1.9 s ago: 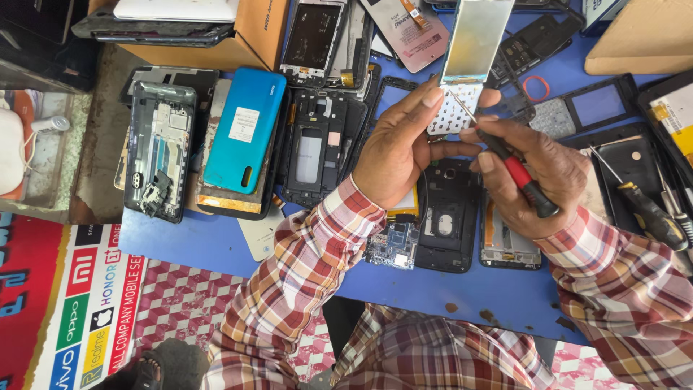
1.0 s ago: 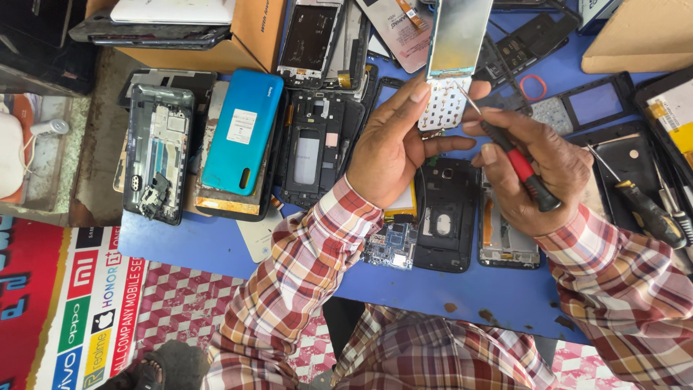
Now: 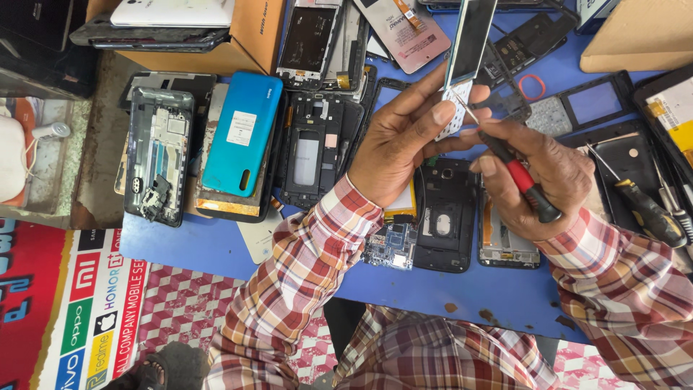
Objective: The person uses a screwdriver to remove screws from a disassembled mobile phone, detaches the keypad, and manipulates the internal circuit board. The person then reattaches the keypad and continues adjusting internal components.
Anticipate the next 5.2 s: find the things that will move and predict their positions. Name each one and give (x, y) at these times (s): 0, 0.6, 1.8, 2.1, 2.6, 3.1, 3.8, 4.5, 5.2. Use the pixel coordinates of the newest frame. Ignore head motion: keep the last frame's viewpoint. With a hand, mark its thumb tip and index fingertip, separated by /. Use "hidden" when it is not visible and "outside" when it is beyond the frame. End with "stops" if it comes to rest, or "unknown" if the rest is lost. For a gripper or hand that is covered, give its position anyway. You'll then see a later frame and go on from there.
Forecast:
phone circuit board with screen and white keypad: (463, 71) (462, 69) (450, 70) (450, 72) (449, 72) (448, 71) (450, 65) (455, 69) (445, 63)
red and black screwdriver: (515, 171) (517, 166) (524, 172) (536, 162) (518, 178) (525, 171) (545, 150) (551, 135) (549, 132)
left hand: (440, 110)/(455, 60) (435, 105)/(454, 66) (444, 116)/(464, 69) (446, 118)/(466, 73) (445, 118)/(463, 69) (445, 118)/(464, 71) (412, 83)/(464, 86) (411, 83)/(465, 92) (452, 134)/(460, 82)
right hand: (486, 149)/(490, 121) (488, 148)/(494, 116) (491, 150)/(497, 120) (508, 141)/(515, 108) (487, 158)/(492, 134) (497, 155)/(503, 123) (515, 134)/(505, 118) (535, 126)/(511, 125) (538, 122)/(516, 121)

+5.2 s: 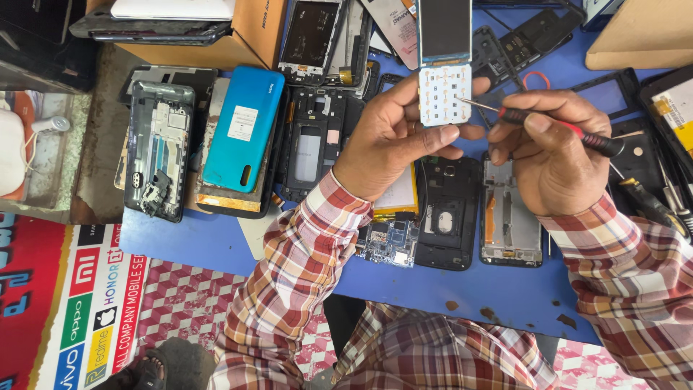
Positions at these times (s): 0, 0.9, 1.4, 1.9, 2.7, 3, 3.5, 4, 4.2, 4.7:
phone circuit board with screen and white keypad: (445, 56) (450, 59) (450, 60) (456, 63) (454, 61) (457, 62) (466, 69) (461, 65) (464, 66) (476, 73)
red and black screwdriver: (550, 127) (553, 125) (557, 126) (563, 115) (562, 117) (549, 130) (549, 129) (544, 132) (545, 134) (556, 126)
left hand: (451, 129)/(460, 76) (451, 128)/(464, 77) (452, 127)/(465, 78) (453, 133)/(469, 85) (454, 133)/(470, 86) (452, 132)/(464, 89) (459, 140)/(471, 100) (454, 134)/(469, 90) (457, 136)/(469, 98) (462, 144)/(478, 103)
right hand: (539, 116)/(516, 116) (540, 114)/(520, 112) (536, 118)/(518, 118) (550, 106)/(528, 101) (545, 111)/(523, 106) (529, 122)/(509, 120) (530, 124)/(510, 120) (525, 127)/(504, 126) (523, 129)/(505, 128) (533, 121)/(513, 122)

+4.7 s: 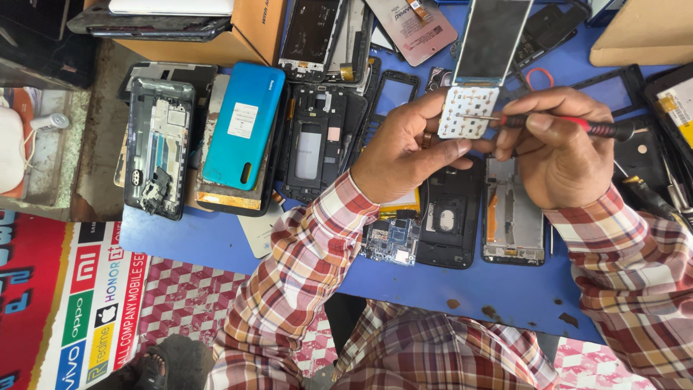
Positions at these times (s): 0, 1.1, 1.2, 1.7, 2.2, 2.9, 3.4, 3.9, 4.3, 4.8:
phone circuit board with screen and white keypad: (481, 70) (475, 68) (473, 68) (470, 63) (461, 58) (448, 54) (449, 53) (445, 52) (449, 52) (450, 55)
left hand: (466, 142)/(483, 101) (465, 138)/(477, 101) (463, 137)/(478, 95) (464, 133)/(474, 91) (459, 126)/(473, 83) (450, 117)/(458, 73) (449, 118)/(457, 72) (449, 115)/(455, 71) (451, 117)/(458, 72) (451, 119)/(459, 75)
right hand: (538, 119)/(518, 120) (538, 114)/(518, 106) (536, 116)/(517, 108) (526, 123)/(508, 116) (540, 114)/(523, 106) (531, 122)/(513, 115) (526, 125)/(510, 120) (530, 125)/(511, 119) stops

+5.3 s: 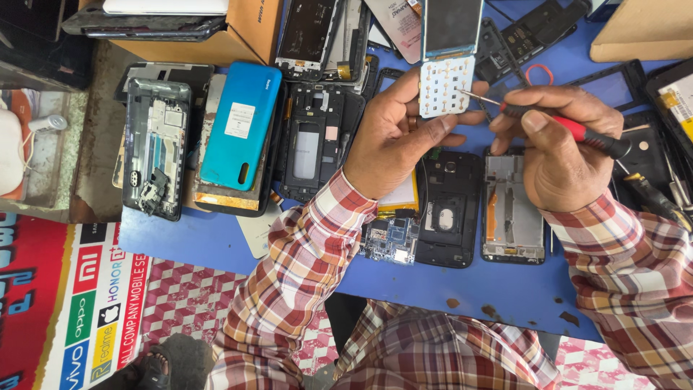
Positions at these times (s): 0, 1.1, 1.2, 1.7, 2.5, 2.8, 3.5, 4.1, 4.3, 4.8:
phone circuit board with screen and white keypad: (449, 51) (449, 52) (449, 52) (456, 55) (458, 57) (453, 56) (472, 66) (464, 63) (516, 79) (503, 87)
red and black screwdriver: (557, 124) (556, 122) (557, 123) (564, 118) (565, 116) (561, 120) (552, 125) (591, 98) (558, 104) (563, 116)
left hand: (450, 117)/(458, 74) (451, 118)/(459, 75) (452, 119)/(460, 76) (456, 121)/(465, 81) (458, 125)/(465, 82) (455, 122)/(463, 78) (460, 136)/(476, 92) (454, 128)/(461, 79) (452, 150)/(484, 87) (487, 157)/(480, 96)
right hand: (534, 116)/(517, 107) (534, 113)/(518, 105) (534, 114)/(517, 108) (543, 108)/(526, 98) (548, 107)/(530, 97) (540, 109)/(523, 101) (530, 116)/(512, 108) (581, 88)/(563, 70) (534, 105)/(531, 84) (529, 111)/(526, 100)

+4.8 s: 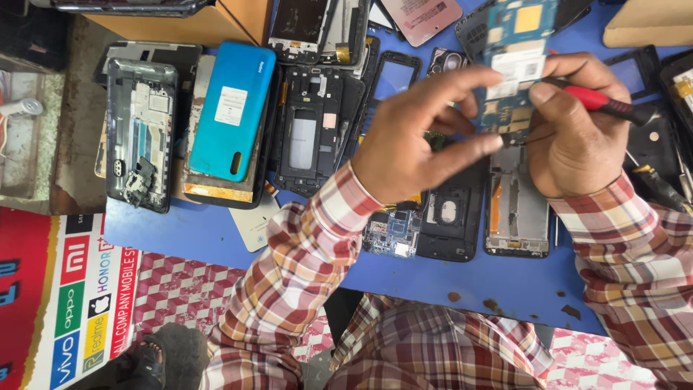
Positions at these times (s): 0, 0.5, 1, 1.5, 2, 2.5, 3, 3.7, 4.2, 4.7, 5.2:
phone circuit board with screen and white keypad: (516, 63) (475, 74) (398, 33) (413, 37) (408, 36) (408, 37) (411, 38) (421, 38) (448, 42) (434, 44) (426, 42)
red and black screwdriver: (580, 96) (542, 108) (518, 154) (517, 146) (526, 145) (519, 152) (554, 126) (562, 123) (563, 127) (565, 113) (512, 162)
left hand: (496, 142)/(492, 73) (458, 91)/(460, 81) (371, 34)/outside (387, 40)/outside (383, 34)/(392, 14) (383, 34)/(389, 17) (391, 38)/(395, 15) (407, 38)/(404, 12) (433, 60)/(429, 32) (415, 52)/(418, 22) (405, 46)/(417, 29)
right hand: (543, 91)/(540, 78) (503, 98)/(502, 91) (482, 126)/(487, 97) (478, 129)/(485, 103) (487, 119)/(491, 97) (477, 126)/(482, 106) (517, 105)/(516, 82) (523, 100)/(527, 83) (526, 106)/(533, 96) (531, 103)/(524, 94) (479, 135)/(475, 121)

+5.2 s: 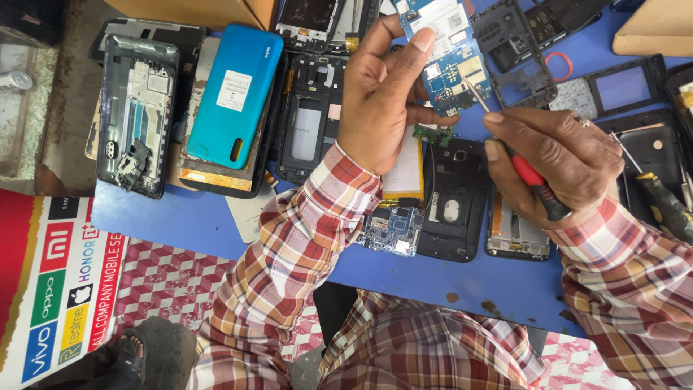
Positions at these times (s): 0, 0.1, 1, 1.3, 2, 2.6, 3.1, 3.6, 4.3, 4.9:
phone circuit board with screen and white keypad: (444, 41) (444, 41) (454, 44) (456, 46) (454, 43) (455, 45) (459, 47) (459, 47) (485, 55) (465, 49)
red and black screwdriver: (522, 166) (523, 166) (520, 165) (521, 165) (530, 158) (534, 159) (536, 159) (535, 163) (572, 128) (576, 130)
left hand: (423, 43)/(434, 28) (423, 42)/(433, 28) (436, 53)/(438, 25) (438, 56)/(441, 23) (440, 52)/(439, 27) (445, 53)/(444, 31) (446, 53)/(445, 30) (446, 54)/(445, 31) (463, 65)/(465, 32) (453, 53)/(455, 32)
right hand: (490, 138)/(489, 122) (490, 136)/(488, 119) (485, 146)/(488, 123) (484, 143)/(490, 123) (493, 136)/(500, 114) (497, 133)/(500, 118) (497, 130)/(503, 114) (492, 136)/(497, 118) (538, 116)/(522, 112) (543, 109)/(533, 105)

